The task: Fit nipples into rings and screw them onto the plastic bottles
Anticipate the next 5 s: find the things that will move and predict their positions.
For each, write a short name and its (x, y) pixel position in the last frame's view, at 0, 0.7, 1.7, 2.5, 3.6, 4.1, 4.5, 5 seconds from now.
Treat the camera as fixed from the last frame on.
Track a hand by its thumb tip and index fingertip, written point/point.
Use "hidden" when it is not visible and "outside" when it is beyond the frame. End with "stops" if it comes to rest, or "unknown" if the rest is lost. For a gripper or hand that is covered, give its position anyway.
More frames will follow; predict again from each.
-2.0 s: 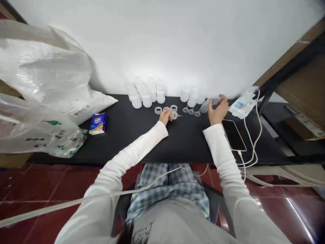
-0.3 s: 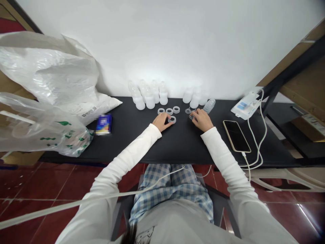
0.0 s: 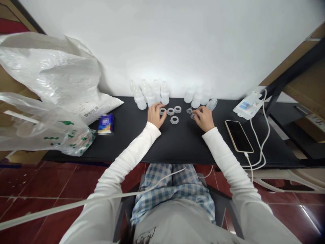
frosted plastic bottle: (151, 98) (159, 103) (168, 108) hidden (188, 99) stops
translucent screw ring: hidden hidden (180, 108) (203, 108) (201, 110) (192, 113) (186, 113) (182, 112)
clear bottle cap: hidden hidden (186, 109) (208, 110) (206, 111) (197, 114) (192, 115) (187, 113)
left hand: (166, 111)/(161, 106) (161, 108)/(153, 101) (162, 102)/(164, 105) unknown
right hand: (195, 114)/(192, 112) (194, 111)/(189, 108) (185, 116)/(185, 107) (199, 110)/(197, 108) (199, 108)/(203, 105) (197, 107)/(197, 115) (186, 113)/(191, 115) (185, 117)/(181, 113)

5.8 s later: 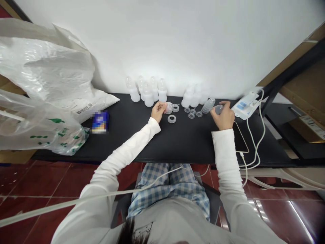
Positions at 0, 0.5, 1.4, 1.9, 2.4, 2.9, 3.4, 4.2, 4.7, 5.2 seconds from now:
frosted plastic bottle: (162, 94) (162, 94) (162, 94) (162, 94) (162, 94) (162, 94) (162, 91) (162, 91) (168, 93) (172, 112)
translucent screw ring: (172, 119) (172, 119) (172, 119) (172, 119) (169, 118) (167, 117) (164, 119) (158, 123) stops
translucent screw ring: (168, 108) (176, 110) (176, 117) (163, 116) hidden hidden hidden hidden hidden hidden
translucent screw ring: (160, 110) (160, 110) (160, 110) (160, 110) (160, 110) (151, 110) (148, 110) stops
translucent screw ring: (168, 109) (168, 109) (168, 109) (168, 109) (164, 110) (160, 110) hidden hidden hidden hidden
translucent screw ring: (175, 108) (175, 108) (175, 108) (175, 108) (175, 108) (167, 110) hidden hidden hidden hidden
clear silicone nipple: (172, 108) (182, 110) (180, 117) (197, 117) (198, 118) (192, 114) hidden hidden hidden hidden
clear bottle cap: (218, 109) (215, 111) (207, 115) stops
left hand: (169, 101)/(165, 108) (176, 112)/(173, 113) (174, 108)/(171, 116) (158, 114)/(158, 117) (179, 115)/(180, 106) (170, 120)/(172, 114) (167, 118)/(167, 116) (159, 109)/(160, 110) (164, 110)/(159, 98) (171, 111)/(170, 108)
right hand: (210, 108)/(217, 104) (193, 112)/(194, 107) (182, 119)/(180, 117) (196, 119)/(194, 115) (198, 120)/(196, 117) (191, 113)/(188, 110) (162, 101)/(162, 95) (163, 89)/(164, 78) (163, 93)/(179, 80) unknown

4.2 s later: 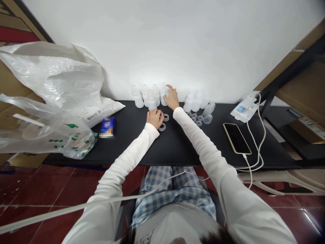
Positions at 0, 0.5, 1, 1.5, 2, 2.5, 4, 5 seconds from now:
frosted plastic bottle: (165, 97) (170, 99) (174, 117) (164, 120) (174, 104) (183, 99) stops
translucent screw ring: hidden hidden (184, 115) (178, 119) (203, 110) (201, 115) (175, 122) (176, 118)
clear bottle cap: hidden hidden hidden (184, 120) (209, 112) (207, 116) (181, 124) (212, 106)
left hand: (162, 114)/(162, 115) (167, 114)/(162, 104) (173, 115)/(173, 113) (166, 108)/(169, 121) (175, 106)/(173, 103) (183, 101)/(179, 97) (177, 115)/(172, 122) (176, 120)/(173, 121)
right hand: (165, 96)/(167, 85) (166, 99)/(180, 87) unknown

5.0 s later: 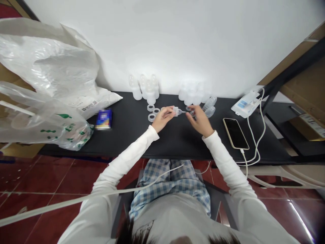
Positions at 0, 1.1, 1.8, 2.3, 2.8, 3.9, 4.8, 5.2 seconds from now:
frosted plastic bottle: (151, 96) (151, 96) (151, 96) (151, 94) (176, 106) (164, 96) (179, 108) (169, 109)
translucent screw ring: (175, 111) (174, 118) hidden hidden hidden hidden hidden hidden
translucent screw ring: hidden hidden hidden hidden (186, 108) (173, 88) (190, 108) (184, 110)
clear silicone nipple: (181, 112) (189, 113) hidden hidden hidden hidden hidden hidden
clear bottle cap: hidden hidden hidden hidden (191, 108) (219, 103) hidden hidden
left hand: (175, 113)/(172, 114) (175, 120)/(174, 115) (165, 116)/(165, 112) (156, 98)/(148, 91) (177, 110)/(181, 107) (160, 90)/(163, 94) (179, 114)/(179, 104) (168, 96)/(169, 110)
right hand: (188, 113)/(189, 108) (193, 116)/(188, 114) (190, 114)/(185, 109) (183, 107)/(179, 101) (192, 101)/(186, 104) (213, 100)/(215, 101) (190, 103)/(190, 110) (186, 113)/(182, 113)

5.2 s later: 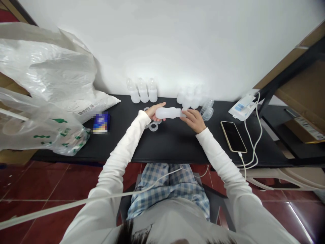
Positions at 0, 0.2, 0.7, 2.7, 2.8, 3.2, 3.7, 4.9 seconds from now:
frosted plastic bottle: (168, 113) (169, 104) (179, 99) stops
frosted plastic bottle: (134, 94) (134, 94) (134, 94) (134, 94) (134, 94) (134, 94) (131, 90) (161, 103)
translucent screw ring: (182, 113) (196, 104) (203, 108) (137, 118) (139, 118) stops
translucent screw ring: hidden hidden hidden hidden hidden hidden (127, 81) (191, 107)
clear silicone nipple: hidden hidden (206, 108) (182, 114) stops
clear bottle cap: hidden hidden hidden hidden hidden (131, 83) (125, 77) (198, 110)
left hand: (167, 99)/(168, 113) (167, 99)/(168, 106) (181, 108)/(177, 100) (141, 121)/(134, 116) (141, 122)/(137, 117) (137, 100)/(123, 85) (138, 96)/(129, 87) (159, 93)/(159, 103)
right hand: (184, 116)/(181, 116) (194, 108)/(194, 103) (199, 105)/(204, 103) (181, 115)/(182, 114) (181, 116)/(182, 114) (181, 112)/(180, 111) (182, 112)/(179, 111) (187, 111)/(188, 111)

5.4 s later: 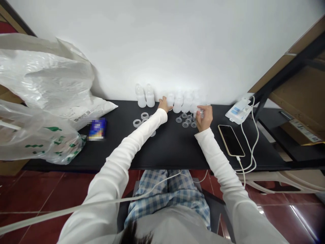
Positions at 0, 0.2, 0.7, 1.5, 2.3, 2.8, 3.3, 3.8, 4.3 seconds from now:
translucent screw ring: (197, 113) (198, 111) (186, 117) (171, 119) (161, 115) (168, 118) (139, 110) (138, 115) hidden
clear silicone nipple: hidden hidden hidden (175, 119) (167, 115) (172, 118) (174, 121) (175, 124) (175, 125)
clear bottle cap: (202, 115) (203, 113) (192, 117) (177, 120) (207, 115) stops
left hand: (173, 108)/(168, 100) (174, 106)/(169, 97) (185, 117)/(183, 117) (173, 113)/(169, 117) (162, 110)/(159, 116) (172, 114)/(170, 113) (139, 103)/(138, 108) (139, 116)/(136, 112) (145, 103)/(137, 97)
right hand: (198, 110)/(196, 106) (201, 110)/(199, 105) (191, 109)/(186, 115) (175, 123)/(173, 122) (204, 112)/(207, 110) (171, 121)/(172, 118) (176, 123)/(174, 122) (180, 124)/(174, 121) (183, 122)/(180, 119)

